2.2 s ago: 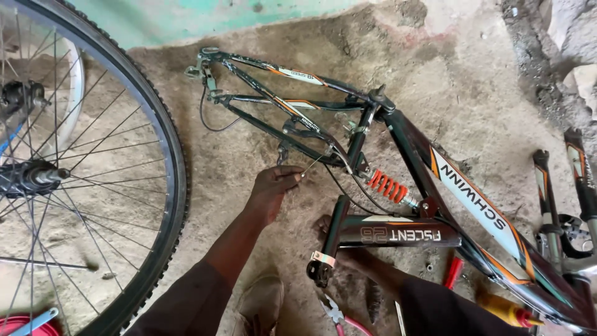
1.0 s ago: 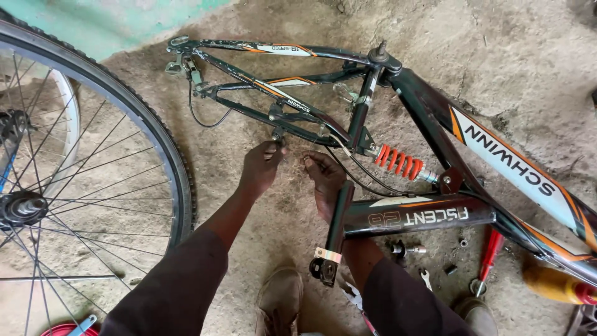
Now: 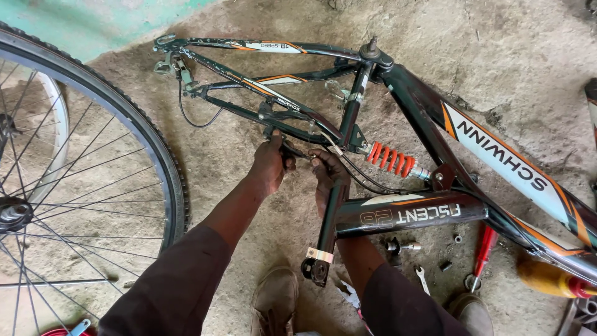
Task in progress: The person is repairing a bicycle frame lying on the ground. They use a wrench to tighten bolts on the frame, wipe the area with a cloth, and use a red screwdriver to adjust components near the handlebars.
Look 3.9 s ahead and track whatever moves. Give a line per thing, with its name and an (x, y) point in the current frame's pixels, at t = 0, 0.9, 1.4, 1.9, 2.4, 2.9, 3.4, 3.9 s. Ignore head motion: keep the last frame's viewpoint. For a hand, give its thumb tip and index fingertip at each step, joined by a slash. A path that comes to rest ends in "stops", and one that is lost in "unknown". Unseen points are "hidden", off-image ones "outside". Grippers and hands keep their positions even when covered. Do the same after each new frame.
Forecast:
left hand: (275, 131)/(291, 147) (276, 130)/(292, 146) (275, 131)/(291, 145) (298, 150)/(297, 147) (300, 156)/(296, 149) (301, 155)/(297, 148) (301, 157)/(296, 151) (296, 154)/(295, 150)
right hand: (313, 162)/(310, 153) (313, 159)/(309, 152) (305, 161)/(307, 149) (306, 157)/(309, 149) (312, 160)/(312, 143) (310, 185)/(320, 181) (315, 171)/(313, 167) (309, 165)/(317, 165)

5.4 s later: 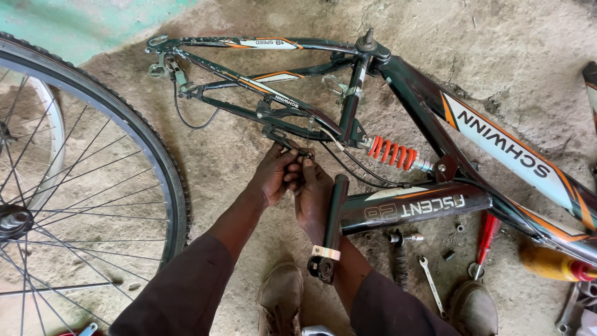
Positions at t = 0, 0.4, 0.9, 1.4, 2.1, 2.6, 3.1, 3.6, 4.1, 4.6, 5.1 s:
left hand: (295, 152)/(295, 149) (295, 151)/(294, 148) (296, 151)/(296, 150) (294, 150)/(293, 147) (291, 147)/(293, 146) (293, 147)/(296, 146) (293, 146)/(293, 145) (291, 145)/(294, 144) (290, 99)/(287, 125) (301, 101)/(298, 132) (301, 103)/(299, 132)
right hand: (308, 160)/(301, 162) (308, 159)/(302, 160) (306, 159)/(302, 161) (310, 160)/(296, 158) (310, 154)/(303, 163) (311, 154)/(302, 165) (315, 163)/(302, 165) (307, 161)/(313, 158) (307, 160)/(309, 160) (308, 166)/(314, 163) (304, 159)/(307, 155)

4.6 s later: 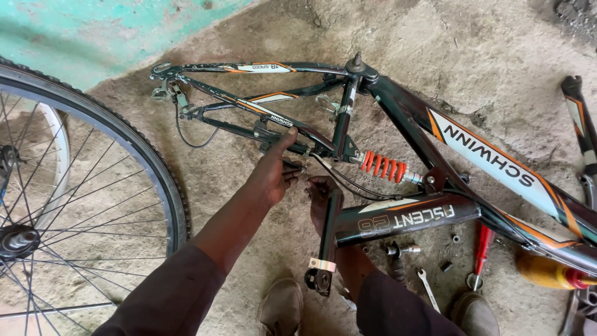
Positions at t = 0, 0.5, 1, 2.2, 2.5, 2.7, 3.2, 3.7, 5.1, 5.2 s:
left hand: (296, 125)/(295, 152) (297, 126)/(295, 152) (298, 127)/(298, 153) (294, 119)/(300, 149) (293, 120)/(296, 150) (295, 120)/(292, 145) (296, 121)/(290, 143) (296, 121)/(293, 146) (287, 136)/(300, 143) (284, 136)/(301, 147)
right hand: (305, 184)/(311, 182) (301, 178)/(304, 174) (305, 179)/(307, 177) (304, 175)/(308, 171) (309, 178)/(316, 179) (302, 176)/(309, 182) (305, 171)/(303, 179) (305, 172)/(299, 181) (424, 279)/(427, 274) (424, 279)/(431, 279)

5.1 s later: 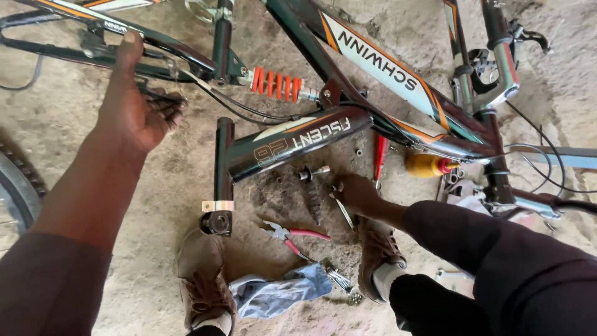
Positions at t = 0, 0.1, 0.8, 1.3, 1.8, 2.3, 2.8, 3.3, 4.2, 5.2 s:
silver wrench: (342, 209) (343, 209) (235, 177) (74, 104) (85, 106) (152, 124) (69, 120) (78, 110) (173, 121) (76, 109)
black brake arm: (160, 96) (160, 98) (159, 102) (159, 101) (165, 103) (163, 103) (163, 106) (169, 105) (161, 103) (159, 105)
left hand: (126, 40)/(164, 55) (122, 40)/(165, 60) (119, 42)/(153, 58) (115, 31)/(156, 65) (121, 33)/(162, 69) (116, 36)/(163, 69) (116, 32)/(161, 68) (130, 39)/(167, 70) (110, 37)/(160, 73) (111, 37)/(158, 73)
right hand: (334, 193)/(337, 189) (334, 194)/(340, 192) (296, 170)/(267, 156) (159, 79)/(152, 75) (162, 83)/(159, 78) (222, 119)/(225, 108) (152, 89)/(160, 77) (119, 60)/(156, 63) (238, 115)/(244, 103) (145, 72)/(158, 64)

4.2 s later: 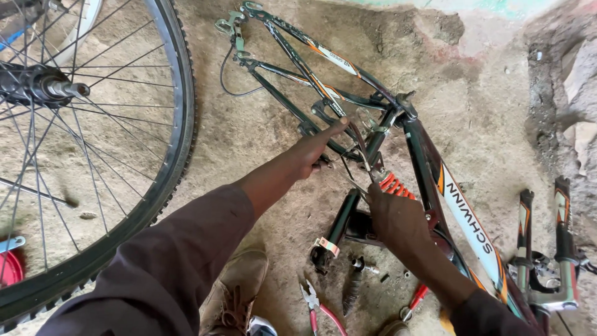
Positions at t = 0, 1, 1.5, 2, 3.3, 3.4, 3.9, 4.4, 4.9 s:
silver wrench: (355, 185) (344, 155) (353, 176) (358, 174) (358, 174) (362, 170) (394, 191) (394, 197) (372, 187)
black brake arm: (323, 160) (321, 160) (320, 162) (321, 161) (321, 160) (321, 160) (332, 161) (332, 144) (328, 163)
left hand: (346, 119)/(326, 140) (346, 119)/(326, 140) (343, 120)/(325, 144) (343, 121)/(326, 143) (342, 123)/(324, 143) (342, 122)/(323, 144) (340, 169)/(337, 157) (347, 167)/(340, 169) (333, 173)/(336, 168)
right hand: (371, 201)/(377, 196) (353, 147)/(357, 146) (367, 181)/(370, 171) (371, 179)/(379, 182) (374, 186)/(383, 192) (378, 177)/(388, 182) (412, 197)/(418, 204) (410, 203)/(413, 206) (383, 195)/(387, 195)

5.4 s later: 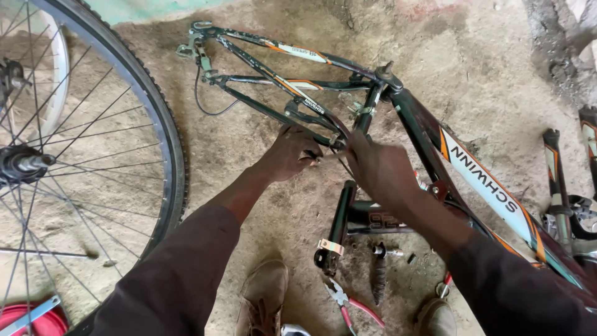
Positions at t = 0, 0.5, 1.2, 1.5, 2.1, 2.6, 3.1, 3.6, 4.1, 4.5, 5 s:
silver wrench: (338, 156) (337, 155) (337, 153) (337, 153) (335, 151) (338, 154) (340, 158) (350, 170) (339, 155) (341, 155) (341, 173)
right hand: (346, 152)/(354, 148) (349, 157)/(351, 150) (348, 152)/(349, 147) (345, 148)/(347, 145) (343, 145)/(342, 142) (349, 149)/(350, 144) (355, 158)/(356, 151) (367, 180)/(370, 178) (349, 154)/(353, 152) (351, 153)/(355, 151) (361, 182)/(363, 178)

